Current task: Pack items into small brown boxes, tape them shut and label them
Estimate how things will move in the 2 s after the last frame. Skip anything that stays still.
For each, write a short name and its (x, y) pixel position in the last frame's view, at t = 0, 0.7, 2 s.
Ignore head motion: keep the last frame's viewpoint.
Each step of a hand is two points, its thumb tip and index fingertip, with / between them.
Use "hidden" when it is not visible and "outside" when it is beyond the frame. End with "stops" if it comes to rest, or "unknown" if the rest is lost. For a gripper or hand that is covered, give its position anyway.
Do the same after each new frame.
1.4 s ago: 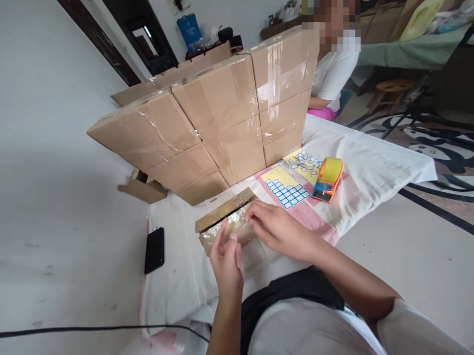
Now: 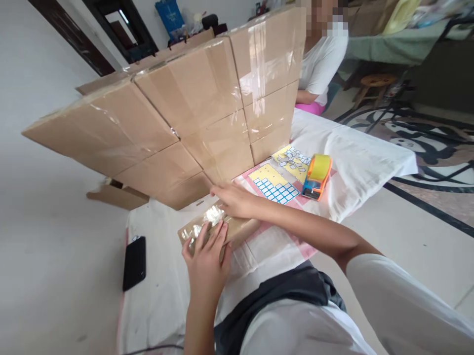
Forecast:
sheet of blue-edged labels: (273, 184) (272, 189) (283, 196)
left hand: (225, 242)/(228, 224) (226, 241)/(226, 223) (249, 202)/(256, 191)
right hand: (229, 192)/(219, 185) (271, 180)/(269, 178) (281, 182)/(283, 170)

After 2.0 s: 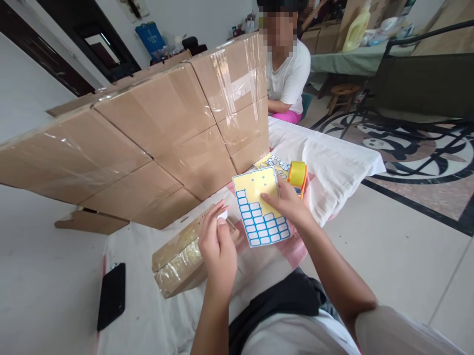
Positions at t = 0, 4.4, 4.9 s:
sheet of blue-edged labels: (261, 207) (251, 191) (251, 191)
left hand: (222, 219)/(230, 207) (90, 219)/(94, 211) (103, 215)/(93, 207)

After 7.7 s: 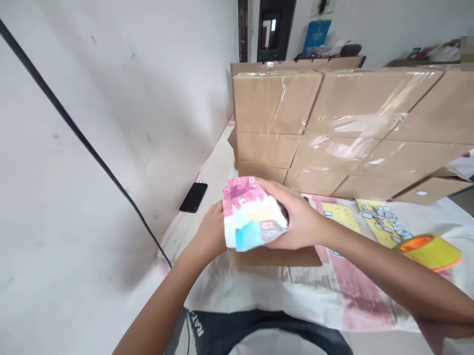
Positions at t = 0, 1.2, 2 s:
small brown box with flaps: (270, 247) (270, 232) (269, 229)
pink and white wipes pack: (253, 214) (261, 227) (268, 225)
left hand: (237, 221)/(242, 216) (237, 223)/(238, 214) (240, 269)/(232, 221)
right hand: (259, 237)/(251, 174) (270, 229)/(257, 215) (303, 227)/(291, 226)

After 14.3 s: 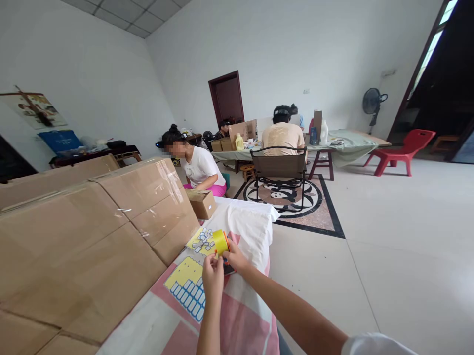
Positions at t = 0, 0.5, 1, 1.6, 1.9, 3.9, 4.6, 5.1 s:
orange tape dispenser with yellow tape: (223, 249) (223, 249) (223, 255) (214, 261) (216, 258) hidden (231, 286) (228, 295)
left hand: (221, 257)/(217, 256) (222, 259)/(223, 263) (218, 254)/(222, 259) (209, 256)/(208, 256) (213, 257)/(214, 257) (232, 324)/(229, 347) outside outside
right hand: (223, 256)/(218, 243) (223, 254)/(218, 245) (228, 240)/(221, 246) (218, 248)/(217, 258) (219, 246)/(219, 256) unknown

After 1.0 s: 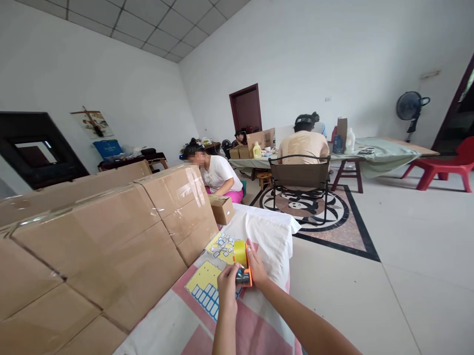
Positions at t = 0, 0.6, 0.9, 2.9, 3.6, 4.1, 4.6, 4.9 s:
orange tape dispenser with yellow tape: (242, 262) (234, 268) (235, 265) hidden (257, 294) (254, 302) (257, 311) (268, 310)
left hand: (238, 261)/(241, 267) (229, 262)/(228, 262) (233, 264)/(233, 264) (256, 336)/outside outside outside outside outside
right hand: (248, 248)/(240, 254) (238, 255)/(236, 265) (238, 253)/(238, 263) unknown

